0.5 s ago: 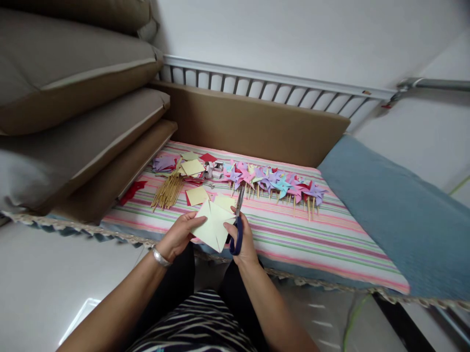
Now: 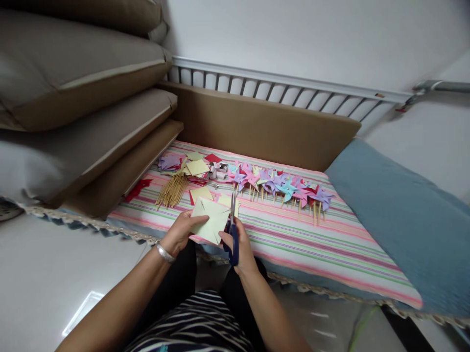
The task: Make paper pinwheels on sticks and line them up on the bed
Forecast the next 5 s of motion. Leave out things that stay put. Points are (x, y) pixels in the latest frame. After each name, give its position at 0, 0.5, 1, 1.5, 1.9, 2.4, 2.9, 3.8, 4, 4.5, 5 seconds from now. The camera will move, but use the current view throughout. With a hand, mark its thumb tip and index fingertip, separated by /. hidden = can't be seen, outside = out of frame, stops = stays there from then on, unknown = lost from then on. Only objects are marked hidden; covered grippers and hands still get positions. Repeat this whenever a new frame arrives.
blue-handled scissors: (232, 231) (233, 231) (233, 231) (266, 285) (264, 278) (270, 290) (261, 209) (244, 186) (240, 184) (234, 184) (230, 184)
pink and pale green paper squares: (210, 220) (208, 221) (207, 220) (218, 212) (229, 205) (224, 206) stops
left hand: (210, 218)/(211, 213) (208, 219)/(211, 215) (207, 219)/(208, 215) (219, 211)/(216, 209) (226, 196)/(224, 194) (191, 216)/(193, 212) (204, 205)/(203, 194) (200, 203)/(206, 192) (199, 201)/(207, 194) (201, 195)/(204, 191) (206, 193)/(207, 186)
right hand: (220, 229)/(228, 214) (220, 230)/(227, 215) (221, 230)/(227, 215) (262, 276)/(255, 266) (261, 271)/(253, 261) (263, 287)/(256, 266) (259, 206)/(252, 192) (243, 182)/(239, 178) (239, 179)/(236, 176) (231, 179)/(230, 176) (224, 183)/(226, 177)

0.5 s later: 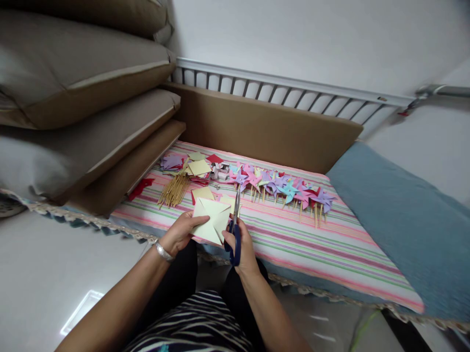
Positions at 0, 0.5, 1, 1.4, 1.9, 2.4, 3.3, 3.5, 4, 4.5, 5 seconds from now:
blue-handled scissors: (235, 231) (235, 231) (267, 286) (265, 279) (271, 291) (263, 210) (246, 187) (242, 184) (236, 184) stops
pink and pale green paper squares: (211, 221) (209, 220) (220, 212) (231, 206) (226, 207) stops
left hand: (211, 218)/(213, 215) (209, 218)/(210, 215) (220, 211)/(218, 209) (228, 196)/(225, 195) (192, 215)/(195, 212) (206, 205)/(205, 194) (202, 203)/(208, 192) (201, 201)/(208, 194) (202, 195)/(205, 191) (208, 193)/(209, 186) (205, 200)/(211, 192)
right hand: (223, 230)/(230, 215) (223, 230)/(229, 215) (264, 277)/(256, 267) (262, 271)/(254, 262) (264, 287)/(258, 267) (262, 207)/(254, 192) (245, 183)/(241, 179) (241, 180)/(238, 177) (233, 180)/(232, 177) (226, 183)/(228, 178) (228, 183)/(229, 178)

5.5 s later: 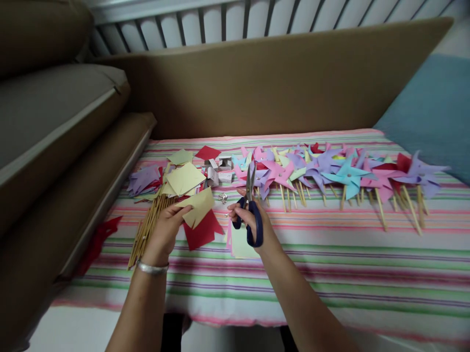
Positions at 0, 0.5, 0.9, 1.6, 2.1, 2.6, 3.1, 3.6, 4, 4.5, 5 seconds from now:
blue-handled scissors: (250, 205) (243, 210) (244, 209) (244, 209) (300, 192) (299, 190) (246, 215) (214, 247) (215, 248) (217, 244) (217, 242)
yellow paper square: (197, 207) (211, 215) (213, 209) (215, 213) (234, 215) (251, 235) (198, 202) (177, 202) (175, 202) (179, 202) (180, 200)
left hand: (193, 206)/(194, 204) (194, 201)/(203, 196) (214, 209)/(213, 202) (210, 215)/(212, 206) (232, 221)/(229, 213) (247, 239)/(244, 229) (192, 205)/(193, 201) (167, 205)/(170, 195) (163, 205)/(167, 196) (169, 205)/(171, 196) (170, 205)/(172, 195)
right hand: (236, 207)/(239, 191) (230, 214)/(234, 193) (229, 212)/(235, 192) (229, 213)/(235, 193) (283, 189)/(293, 173) (282, 189)/(290, 172) (239, 217)/(229, 203) (198, 249)/(201, 246) (201, 249)/(204, 249) (200, 249)/(203, 241) (201, 249)/(203, 236)

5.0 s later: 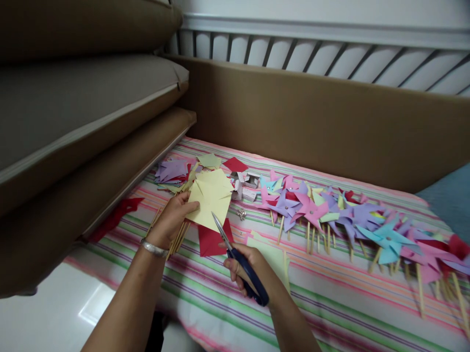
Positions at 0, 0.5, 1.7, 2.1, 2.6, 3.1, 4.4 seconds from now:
blue-handled scissors: (237, 258) (236, 258) (373, 248) (356, 246) (296, 233) (277, 232) (279, 232)
yellow paper square: (209, 202) (209, 202) (277, 259) (268, 271) stops
red paper square: (214, 239) (214, 239) (214, 239) (214, 239) (221, 232) (219, 231) (249, 235)
left hand: (203, 204)/(204, 195) (203, 204)/(204, 196) (265, 250)/(258, 246) (242, 238)/(237, 227) (216, 247)/(224, 230) (220, 244)/(224, 231) (248, 234)/(243, 217)
right hand: (222, 259)/(220, 245) (220, 259)/(220, 247) (414, 253)/(329, 212) (382, 251)/(320, 216) (301, 232)/(279, 215) (277, 230)/(265, 216) (261, 232)/(269, 215)

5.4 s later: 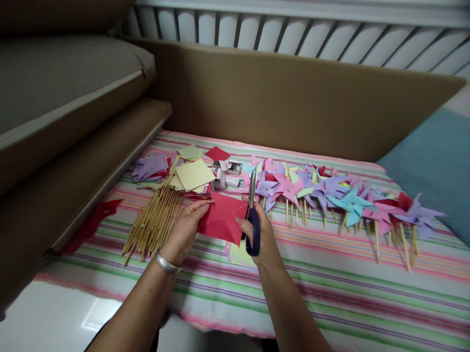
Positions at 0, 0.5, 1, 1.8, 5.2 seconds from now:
left hand: (212, 205)/(214, 203) (212, 208)/(211, 202) (212, 205)/(209, 208) (220, 216)/(220, 215) unknown

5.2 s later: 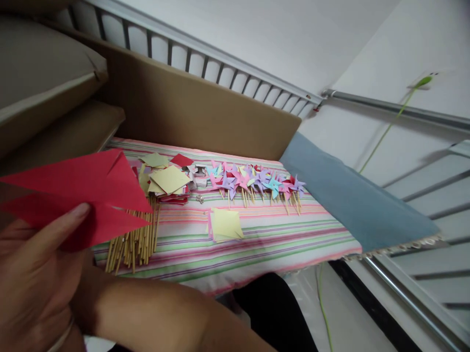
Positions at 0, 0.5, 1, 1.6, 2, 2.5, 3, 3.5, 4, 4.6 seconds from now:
yellow paper square: (227, 224) (227, 226) (225, 225) (207, 213) (180, 228) (182, 220) stops
red paper square: hidden (106, 198) (131, 198) (131, 195) (140, 195) (163, 196) (209, 213) (215, 202) (205, 202) (212, 206)
stack of pastel paper squares: (225, 226) (226, 227) (223, 226) (205, 214) (179, 230) (180, 223) stops

